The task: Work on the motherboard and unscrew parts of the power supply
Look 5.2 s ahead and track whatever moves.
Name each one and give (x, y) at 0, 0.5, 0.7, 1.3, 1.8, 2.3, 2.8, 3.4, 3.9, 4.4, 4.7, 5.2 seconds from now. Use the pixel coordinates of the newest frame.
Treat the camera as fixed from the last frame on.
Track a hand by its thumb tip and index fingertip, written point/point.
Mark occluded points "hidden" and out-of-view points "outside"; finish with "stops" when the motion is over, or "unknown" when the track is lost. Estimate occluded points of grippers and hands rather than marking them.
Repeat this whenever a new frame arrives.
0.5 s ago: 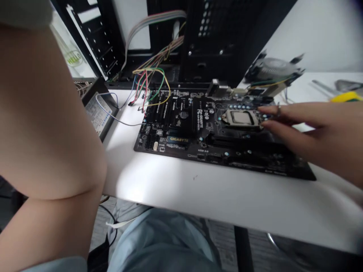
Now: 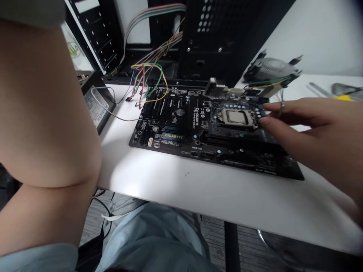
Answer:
metal CPU socket lever: (260, 119) (258, 118) (254, 118) (241, 122) (227, 125) (220, 125) (218, 128) (215, 126) (217, 126) (224, 130) (230, 129) (230, 129)
right hand: (264, 118)/(261, 113) (264, 116)/(266, 113) (266, 116)/(262, 119) (251, 130)/(244, 127) (234, 144)/(223, 131) (231, 139)/(219, 131) (230, 139)/(220, 137) (226, 138)/(234, 143) (231, 140)/(223, 131) (243, 136)/(234, 135) (287, 103)/(282, 113) (289, 97)/(277, 108)

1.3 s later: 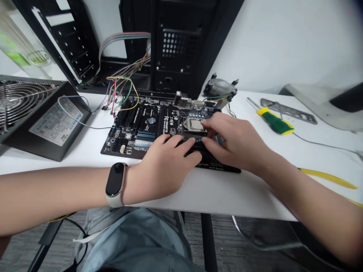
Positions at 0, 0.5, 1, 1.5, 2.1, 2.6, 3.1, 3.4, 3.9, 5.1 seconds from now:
metal CPU socket lever: (203, 128) (193, 131) (189, 131) (187, 134) (186, 132) (187, 132) (192, 135) (195, 134) stops
left hand: (186, 160)/(194, 155) (186, 158)/(192, 156) (187, 159)/(192, 155) (186, 159)/(193, 156) (184, 159)/(190, 159) (186, 162)/(189, 160) (186, 163)/(192, 159) (187, 163)/(192, 158) (190, 165)/(187, 155) (191, 170)/(192, 149)
right hand: (208, 135)/(204, 132) (197, 146)/(189, 136) (195, 143)/(188, 137) (195, 142)/(189, 141) (193, 142)/(200, 146) (195, 143)/(190, 136) (202, 140)/(198, 139) (228, 114)/(228, 121) (231, 109)/(226, 118) (228, 112)/(223, 118)

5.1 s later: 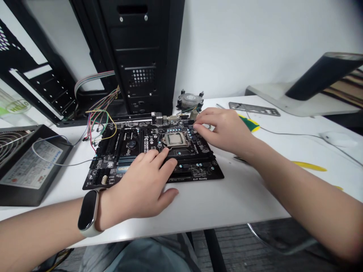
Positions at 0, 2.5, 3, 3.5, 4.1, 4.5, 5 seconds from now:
right hand: (195, 124)/(195, 130) (184, 162)/(177, 150) (171, 168)/(170, 152) (168, 171)/(167, 153) (202, 134)/(193, 125) (200, 134)/(203, 133) (205, 132)/(196, 109)

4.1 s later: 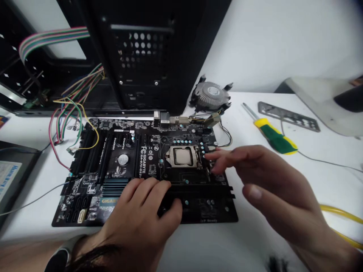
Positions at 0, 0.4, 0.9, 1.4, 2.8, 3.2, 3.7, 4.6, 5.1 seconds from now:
metal CPU socket lever: (183, 168) (183, 168) (183, 168) (183, 168) (183, 168) (183, 168) (183, 168) (183, 168) (205, 169)
metal CPU socket load plate: (183, 156) (183, 156) (183, 156) (203, 157) (210, 155) (209, 155) (206, 156) (190, 155) (184, 157)
left hand: (161, 215)/(178, 201) (175, 214)/(179, 198) (187, 216)/(183, 186) (216, 234)/(184, 171) (178, 160)/(174, 152) (178, 159)/(174, 151) (179, 159)/(174, 150) (163, 152)/(172, 143) (166, 200)/(168, 183)
right hand: (237, 187)/(222, 161) (225, 169)/(232, 171) (227, 153)/(225, 123) (234, 159)/(221, 153) (230, 164)/(222, 156) (230, 166)/(221, 155) (226, 167)/(217, 155) (221, 178)/(212, 153) (224, 188)/(220, 160)

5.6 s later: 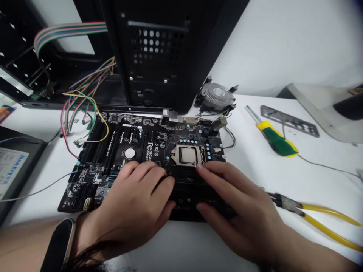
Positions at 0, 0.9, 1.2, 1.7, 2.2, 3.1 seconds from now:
metal CPU socket lever: (196, 168) (177, 164) (183, 169) stops
left hand: (171, 194)/(171, 182) (170, 194)/(168, 182) (168, 192)/(166, 179) (162, 208)/(175, 188) outside outside/(184, 248)
right hand: (204, 196)/(195, 169) (170, 218)/(174, 169) (215, 185)/(238, 136) (237, 139)/(257, 104) (228, 137)/(228, 119) (209, 139)/(208, 125)

